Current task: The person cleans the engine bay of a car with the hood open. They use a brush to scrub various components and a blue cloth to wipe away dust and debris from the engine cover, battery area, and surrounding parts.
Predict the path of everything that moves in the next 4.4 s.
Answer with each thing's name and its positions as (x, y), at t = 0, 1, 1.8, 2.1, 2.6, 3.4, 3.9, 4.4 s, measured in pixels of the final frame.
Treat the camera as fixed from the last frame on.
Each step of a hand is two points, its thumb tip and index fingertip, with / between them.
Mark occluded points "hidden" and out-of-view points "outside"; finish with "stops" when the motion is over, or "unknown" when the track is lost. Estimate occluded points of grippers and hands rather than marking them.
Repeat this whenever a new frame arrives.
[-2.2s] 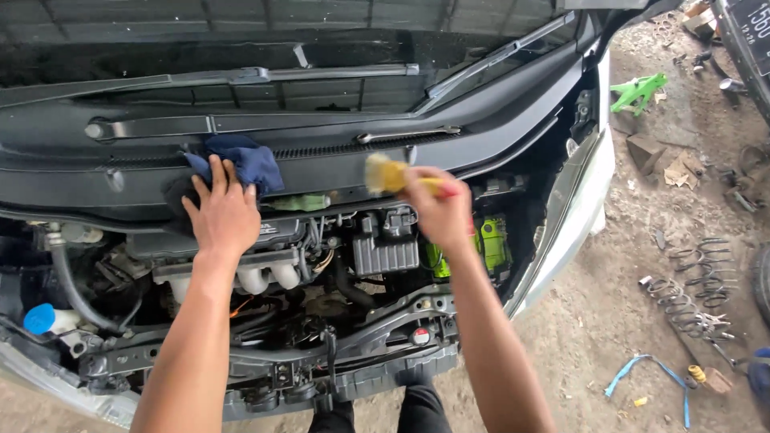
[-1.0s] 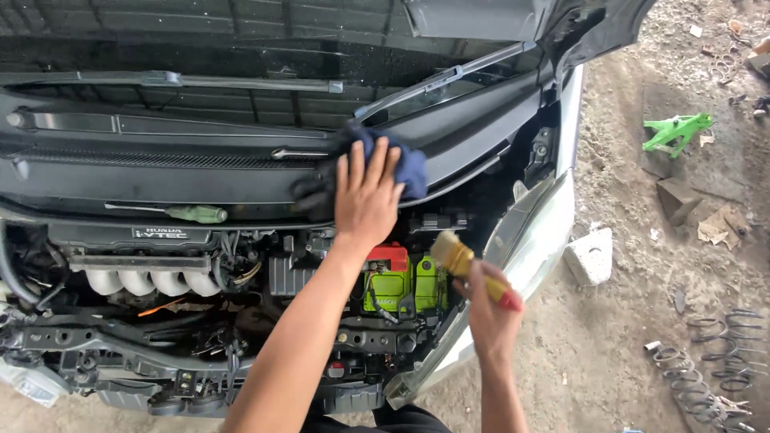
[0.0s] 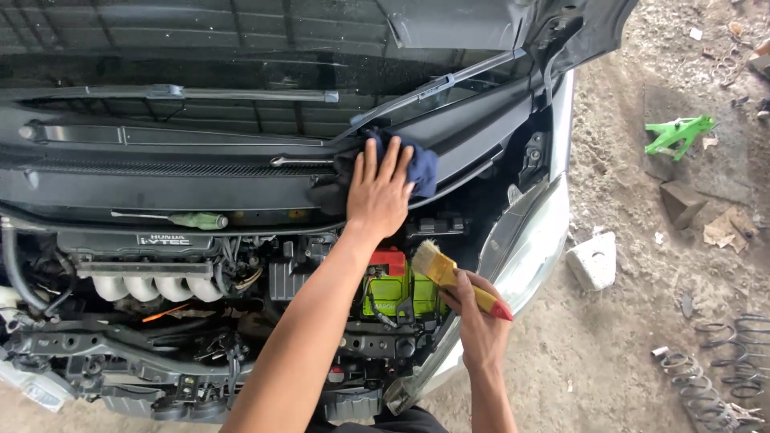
dark blue cloth: (387, 168) (438, 155) (346, 180) (350, 180) (349, 180) (351, 182) (456, 143) (509, 111)
yellow paintbrush with red tip: (460, 280) (502, 228) (488, 173) (481, 168) (539, 121) (454, 206) (495, 283) (570, 321)
left hand: (413, 185)/(407, 147) (455, 176)/(459, 136) (357, 213)/(348, 182) (361, 211)/(351, 179) (359, 209)/(349, 176) (365, 210)/(355, 178) (474, 167)/(476, 128) (519, 137)/(530, 97)
right hand: (460, 277)/(457, 269) (509, 222)/(504, 221) (487, 176)/(487, 170) (486, 172)/(483, 161) (526, 131)/(522, 124) (454, 214)/(442, 201) (490, 286)/(487, 273) (566, 321)/(563, 311)

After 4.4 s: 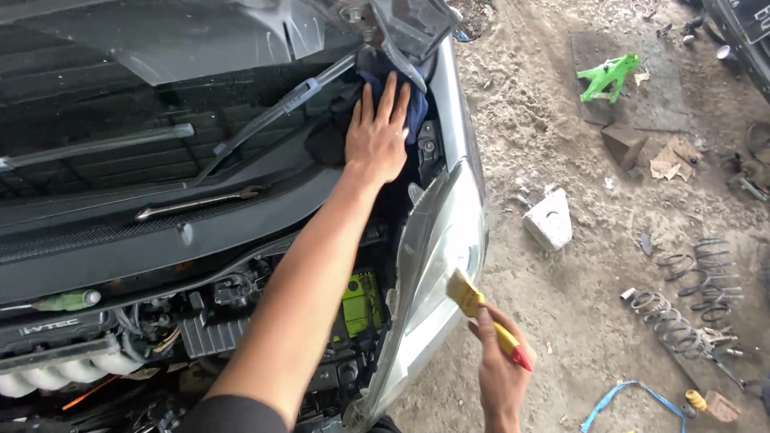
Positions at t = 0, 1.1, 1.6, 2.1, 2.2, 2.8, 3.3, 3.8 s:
dark blue cloth: (385, 106) (301, 175) (366, 121) (324, 159) (326, 154) (292, 181) (311, 164) (333, 147)
yellow paintbrush with red tip: (486, 319) (424, 323) (450, 324) (473, 326) (468, 323) (432, 327) (429, 329) (443, 348)
left hand: (404, 131)/(403, 87) (316, 208)/(314, 166) (384, 150)/(381, 105) (339, 181)/(331, 143) (346, 177)/(337, 138) (311, 212)/(307, 171) (325, 197)/(327, 157) (349, 184)/(349, 139)
right hand: (480, 320)/(479, 308) (418, 322)/(417, 309) (443, 320)/(439, 309) (467, 321)/(464, 310) (463, 321)/(460, 309) (427, 325)/(425, 314) (423, 333)/(421, 318) (435, 348)/(432, 335)

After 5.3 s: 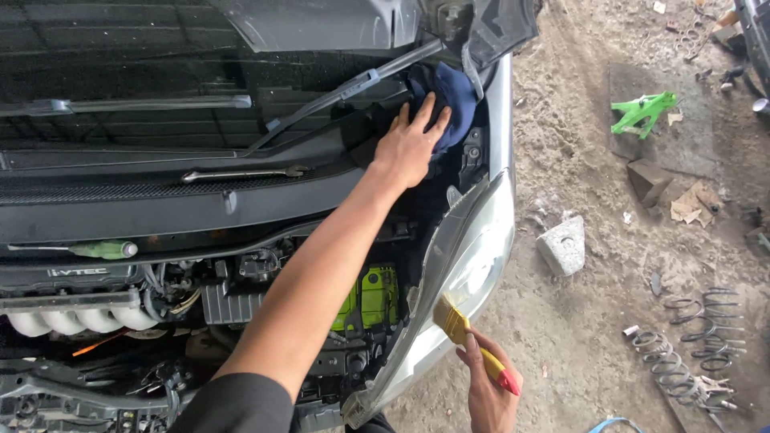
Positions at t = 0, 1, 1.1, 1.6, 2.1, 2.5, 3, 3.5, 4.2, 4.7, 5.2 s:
dark blue cloth: (433, 103) (294, 232) (315, 255) (350, 296) (352, 298) (350, 306) (352, 300) (351, 299) (350, 294) (330, 256) (389, 220)
yellow paintbrush with red tip: (474, 344) (391, 255) (408, 245) (414, 246) (398, 244) (351, 264) (383, 267) (370, 269) (402, 227) (401, 252) (453, 301)
left hand: (415, 152)/(448, 108) (290, 281)/(292, 251) (310, 303)/(311, 274) (338, 335)/(346, 307) (338, 337)/(345, 309) (336, 340)/(343, 310) (335, 341)/(342, 312) (335, 342)/(342, 312) (341, 328)/(343, 308) (336, 277)/(345, 279) (409, 238)/(404, 205)
right hand: (469, 338)/(465, 329) (382, 254)/(379, 245) (393, 251)/(392, 242) (402, 251)/(401, 242) (383, 251)/(382, 242) (351, 257)/(348, 249) (387, 275)/(383, 270) (374, 279)/(360, 275) (400, 254)/(386, 234) (395, 257)/(389, 244) (445, 299)/(446, 288)

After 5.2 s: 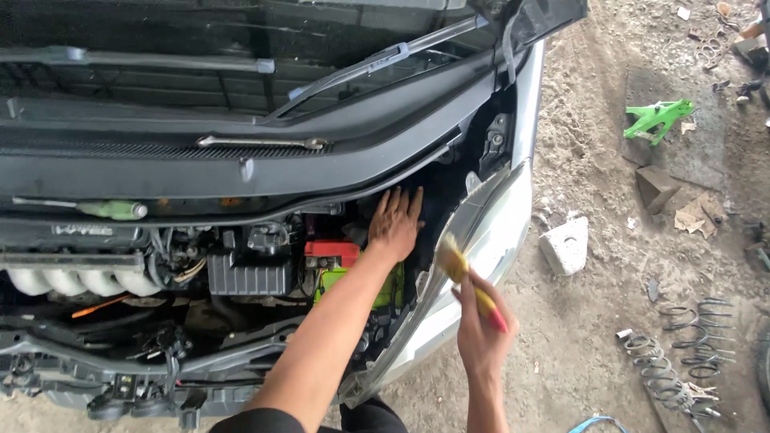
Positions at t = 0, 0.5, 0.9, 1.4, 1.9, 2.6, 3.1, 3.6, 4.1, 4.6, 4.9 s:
dark blue cloth: (403, 202) (404, 211) (402, 214) (386, 216) (383, 216) (397, 210) (379, 234) (381, 239) (405, 242) (368, 319) (320, 295)
yellow paintbrush with red tip: (470, 284) (485, 306) (486, 306) (507, 317) (484, 319) (486, 328) (500, 326) (493, 332) (488, 329) (421, 280) (382, 272)
left hand: (422, 222)/(419, 188) (398, 235)/(426, 212) (396, 226)/(406, 197) (372, 236)/(376, 205) (361, 234)/(369, 209) (388, 226)/(394, 224) (360, 244)/(348, 214) (374, 244)/(367, 246) (404, 247)/(402, 250) (334, 336)/(351, 312) (317, 328)/(301, 294)
right hand: (463, 282)/(464, 271) (479, 303)/(478, 292) (479, 303)/(479, 292) (501, 312)/(499, 302) (479, 318)/(478, 304) (482, 326)/(478, 313) (495, 323)/(492, 313) (488, 329)/(485, 317) (485, 323)/(482, 314) (415, 285)/(415, 269) (373, 272)/(373, 272)

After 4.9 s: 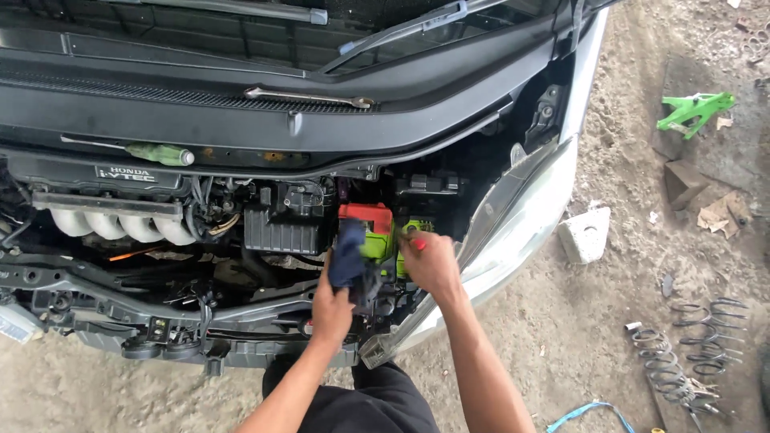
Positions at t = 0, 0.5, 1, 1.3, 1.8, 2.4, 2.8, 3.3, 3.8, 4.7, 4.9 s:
dark blue cloth: (351, 256) (320, 263) (312, 271) (301, 279) (310, 279) (316, 272) (315, 244) (309, 224) (293, 249) (382, 212) (377, 199)
yellow paintbrush with red tip: (413, 239) (426, 242) (399, 244) (370, 262) (373, 266) (373, 256) (384, 284) (382, 246) (338, 232) (437, 336) (441, 339)
left hand: (348, 287)/(333, 254) (318, 284)/(313, 275) (315, 288)/(303, 278) (306, 296)/(300, 289) (313, 297)/(307, 290) (320, 291)/(312, 285) (318, 260)/(318, 250) (308, 248)/(313, 244) (287, 277)/(295, 278) (388, 231)/(372, 197) (376, 207)/(369, 191)
right hand: (404, 239)/(403, 239) (412, 256)/(416, 265) (386, 247)/(385, 244) (372, 276)/(361, 268) (379, 284)/(370, 277) (370, 283)/(360, 276) (379, 290)/(370, 284) (377, 260)/(371, 249) (333, 233)/(330, 226) (438, 335)/(435, 330) (439, 339)/(437, 329)

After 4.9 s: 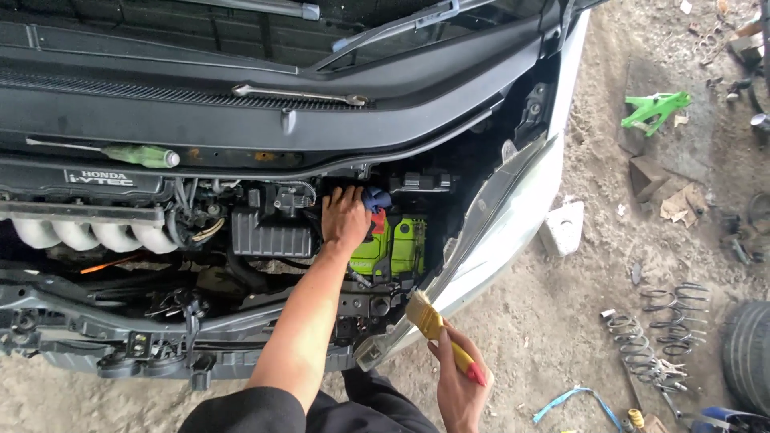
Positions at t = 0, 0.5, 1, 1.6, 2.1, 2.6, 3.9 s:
dark blue cloth: (367, 200) (376, 228) (390, 245) (380, 290) (381, 262) (379, 268) (377, 269)
yellow paintbrush with red tip: (444, 337) (464, 340) (457, 333) (482, 333) (461, 326) (456, 331) (455, 330)
left hand: (367, 209)/(359, 192) (383, 255)/(395, 218) (404, 271)/(403, 246) (374, 307)/(375, 323) (379, 293)/(370, 257) (380, 298)/(363, 258) (374, 296)/(362, 255)
right hand: (442, 336)/(438, 327) (462, 335)/(459, 328) (459, 327)/(453, 322) (484, 326)/(479, 321) (462, 322)/(457, 316) (459, 326)/(452, 322) (454, 327)/(451, 319)

